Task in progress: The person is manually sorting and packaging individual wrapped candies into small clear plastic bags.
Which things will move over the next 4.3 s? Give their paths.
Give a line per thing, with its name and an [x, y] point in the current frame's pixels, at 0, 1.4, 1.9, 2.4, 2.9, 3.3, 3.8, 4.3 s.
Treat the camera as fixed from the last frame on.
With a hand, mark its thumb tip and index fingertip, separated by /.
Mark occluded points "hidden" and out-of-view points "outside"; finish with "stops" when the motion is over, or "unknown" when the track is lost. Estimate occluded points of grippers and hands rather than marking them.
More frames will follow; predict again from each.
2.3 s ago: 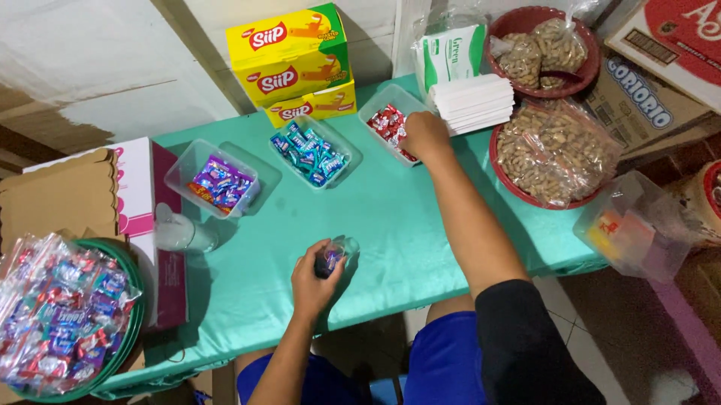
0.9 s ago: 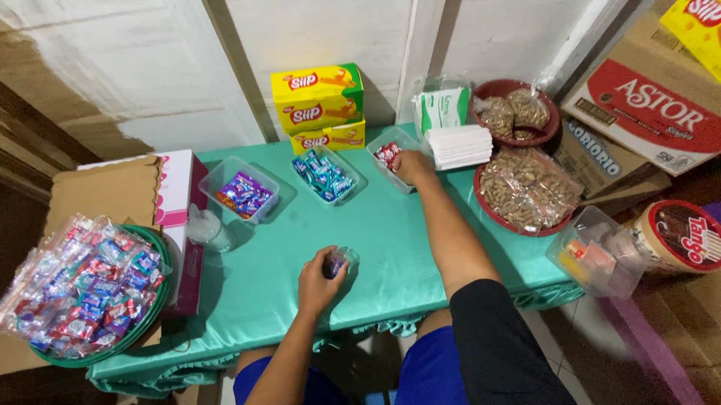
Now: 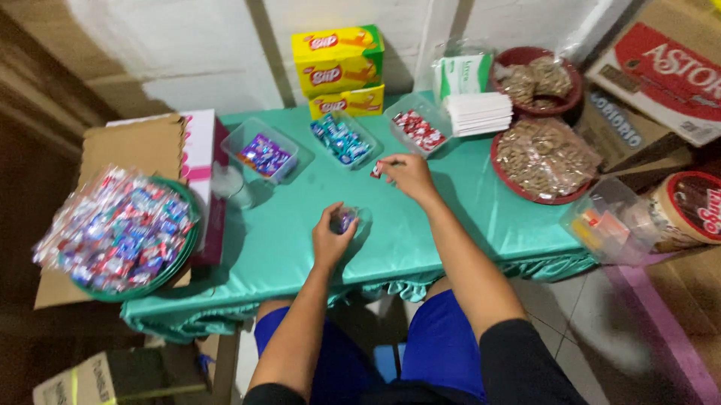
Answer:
red and white wrapped candy: [376, 171] [341, 222] [344, 221] [342, 224] [349, 225] [355, 226] [362, 228] [355, 222]
teal and blue wrapped candy: hidden hidden [333, 121] [353, 176] [342, 221] [349, 219] [358, 218] [341, 217]
right hand: [381, 167]/[381, 163] [334, 133]/[339, 122] [329, 126]/[333, 121] [359, 176]/[360, 173] [345, 211]/[347, 210] [344, 221]/[345, 218] [360, 205]/[358, 208] [357, 207]/[359, 190]

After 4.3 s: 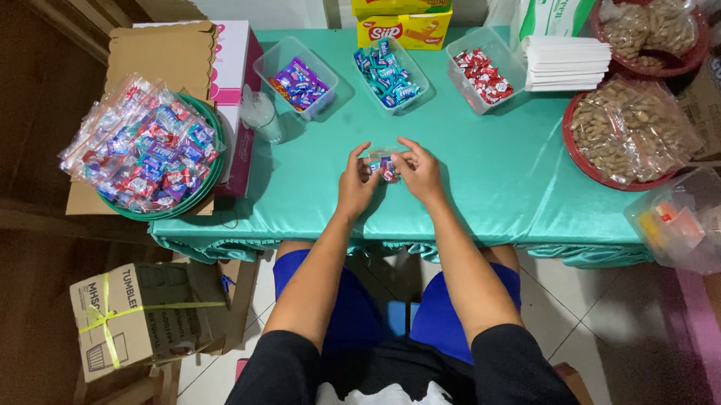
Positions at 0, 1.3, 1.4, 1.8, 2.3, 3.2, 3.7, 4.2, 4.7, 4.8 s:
small clear plastic bag with candy: [383, 166] [391, 175] [391, 175] [392, 182] [393, 183] [387, 174] [388, 172] [392, 179] stops
red and white wrapped candy: [388, 173] [399, 183] [399, 183] hidden hidden hidden hidden hidden [393, 185] [392, 186]
teal and blue wrapped candy: [373, 166] [384, 177] [383, 177] [386, 184] [389, 184] [380, 177] hidden hidden hidden hidden
left hand: [383, 171]/[369, 142] [375, 163]/[375, 161] [375, 162]/[376, 160] [381, 167]/[382, 164] [383, 168]/[383, 166] [370, 162]/[372, 162] [395, 177]/[390, 157] [381, 174]/[388, 168] [382, 169]/[385, 167] [380, 167]/[384, 167]
right hand: [393, 158]/[398, 139] [392, 161]/[390, 156] [392, 162]/[389, 156] [382, 171]/[384, 163] [385, 167]/[385, 165] [394, 160]/[401, 160] [406, 157]/[394, 163] [384, 165]/[397, 144] [386, 169]/[388, 163] [384, 170]/[387, 164]

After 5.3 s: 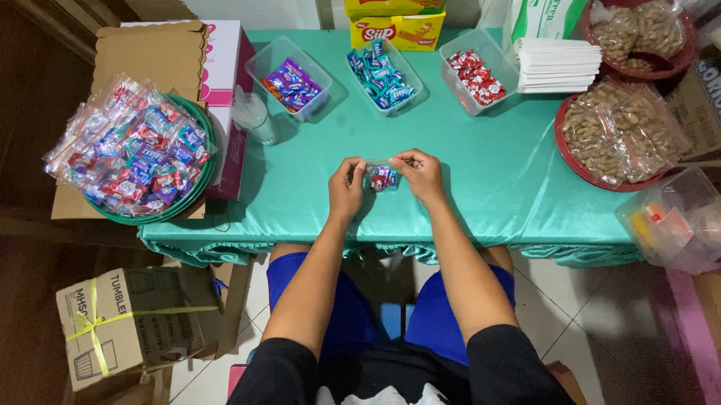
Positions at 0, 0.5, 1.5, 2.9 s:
small clear plastic bag with candy: [382, 175] [384, 187] [374, 159] [278, 91]
left hand: [361, 163]/[366, 164] [384, 173]/[384, 170] [378, 172]/[369, 163] [370, 178]/[372, 172]
right hand: [389, 161]/[392, 159] [381, 166]/[382, 166] [375, 172]/[383, 168] [276, 100]/[285, 69]

